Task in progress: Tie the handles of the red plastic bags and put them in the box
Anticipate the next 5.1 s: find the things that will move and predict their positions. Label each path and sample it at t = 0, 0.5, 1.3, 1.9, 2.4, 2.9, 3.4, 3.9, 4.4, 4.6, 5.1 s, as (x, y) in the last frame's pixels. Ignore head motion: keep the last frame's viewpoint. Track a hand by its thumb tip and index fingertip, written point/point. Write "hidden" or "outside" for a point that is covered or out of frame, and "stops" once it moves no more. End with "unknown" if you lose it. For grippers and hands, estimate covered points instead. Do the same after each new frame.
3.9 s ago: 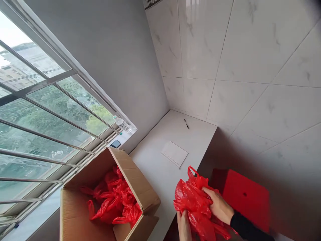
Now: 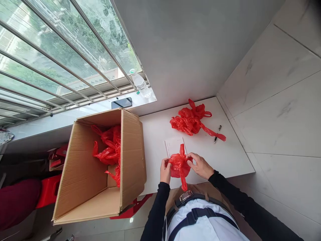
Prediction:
red plastic bag: (179, 165) (177, 160) (189, 169) (182, 169) (184, 166) (180, 165) (183, 169) (186, 172) stops
left hand: (171, 163)/(170, 161) (181, 168)/(181, 171) (190, 177)/(193, 177) (180, 177)/(183, 179) (173, 176)/(174, 185) (173, 172)/(176, 172) (168, 172)/(170, 173) (178, 174)/(180, 171) (175, 172)/(173, 170) (178, 172)/(174, 172) (174, 176)/(175, 174)
right hand: (189, 161)/(186, 161) (186, 164)/(186, 164) (193, 161)/(192, 164) (192, 158)/(193, 161) (197, 157)/(197, 158) (187, 168)/(187, 166) (196, 166)/(195, 167) (194, 167)/(193, 167) (197, 166)/(197, 165) (198, 165)/(198, 166) (201, 167)/(202, 164)

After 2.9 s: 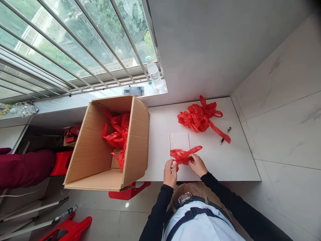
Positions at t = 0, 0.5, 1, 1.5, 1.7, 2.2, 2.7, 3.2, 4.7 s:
red plastic bag: (181, 157) (184, 162) (186, 165) (188, 166) (188, 165) (189, 164) (192, 160) (189, 160) (187, 188)
right hand: (187, 161)/(188, 159) (198, 161)/(196, 161) (195, 162)/(194, 161) (198, 161)/(199, 160) (199, 160)/(200, 161) (203, 162)/(204, 159) (206, 157)/(204, 156) (211, 163)/(206, 157) (186, 174)/(181, 173)

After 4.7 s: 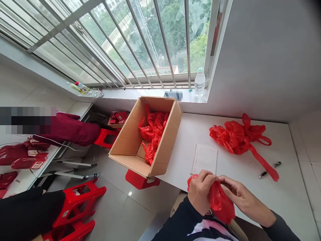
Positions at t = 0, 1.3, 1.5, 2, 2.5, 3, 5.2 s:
red plastic bag: (218, 199) (219, 183) (221, 183) (205, 166) (193, 166) (154, 149) (145, 144)
left hand: (216, 186)/(221, 182) (221, 182)/(227, 175) (215, 176)/(222, 171) (206, 168)/(214, 162) (179, 165)/(185, 155) (132, 151)/(140, 147) (149, 139)/(146, 139)
right hand: (221, 186)/(212, 182) (234, 184)/(233, 176) (232, 183)/(230, 177) (229, 174)/(223, 170) (215, 166)/(215, 170) (162, 163)/(157, 166) (188, 152)/(181, 153)

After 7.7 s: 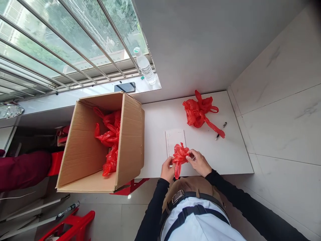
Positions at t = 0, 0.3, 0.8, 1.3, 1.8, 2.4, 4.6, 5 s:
red plastic bag: (180, 156) (181, 157) (182, 160) (182, 158) (183, 154) (181, 151) (188, 152) (189, 152)
left hand: (177, 162)/(177, 162) (176, 166)/(175, 155) (173, 160)/(173, 154) (168, 155)/(170, 158) (178, 156)/(176, 155) (165, 152)/(170, 158) (177, 150)/(175, 149) (174, 151)/(170, 145)
right hand: (188, 157)/(187, 157) (189, 159)/(190, 159) (193, 158)/(190, 154) (196, 155)/(194, 153) (188, 156)/(189, 153) (197, 150)/(195, 153) unknown

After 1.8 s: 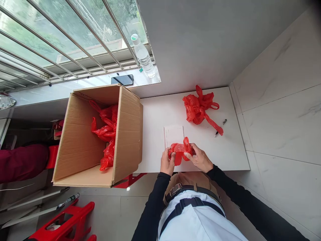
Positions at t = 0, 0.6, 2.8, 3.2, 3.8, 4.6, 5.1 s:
red plastic bag: (181, 151) (179, 147) (186, 149) (187, 148) (187, 151) (190, 171) (186, 181)
left hand: (175, 152)/(174, 151) (162, 149)/(167, 154) (175, 147)/(172, 146) (172, 147)/(168, 142) (171, 158)/(166, 148) (187, 178)/(192, 170) (185, 174)/(192, 178)
right hand: (186, 153)/(187, 150) (195, 147)/(194, 150) unknown

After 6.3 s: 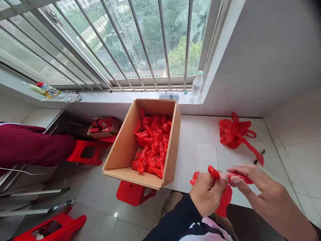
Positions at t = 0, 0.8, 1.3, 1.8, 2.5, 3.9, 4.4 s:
red plastic bag: (220, 192) (189, 187) (189, 173) (188, 171) (134, 152) (142, 149) (142, 149)
left hand: (225, 174)/(232, 191) (190, 174)/(196, 171) (188, 189)/(193, 184) (158, 164)/(167, 162) (131, 149)/(132, 142) (189, 161)/(183, 154) (200, 149)/(193, 147)
right hand: (235, 185)/(230, 177) (196, 172)/(187, 166) (206, 184)/(205, 178) (217, 181)/(215, 176) (198, 193)/(196, 179) (229, 193)/(228, 194) (254, 171)/(248, 172)

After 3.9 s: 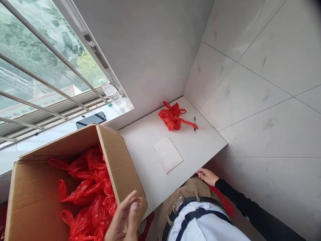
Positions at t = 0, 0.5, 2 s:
left hand: (138, 205)/(134, 194) (149, 171)/(144, 171) (172, 168)/(173, 167)
right hand: (197, 174)/(197, 175) (199, 144)/(198, 146) (188, 152)/(188, 153)

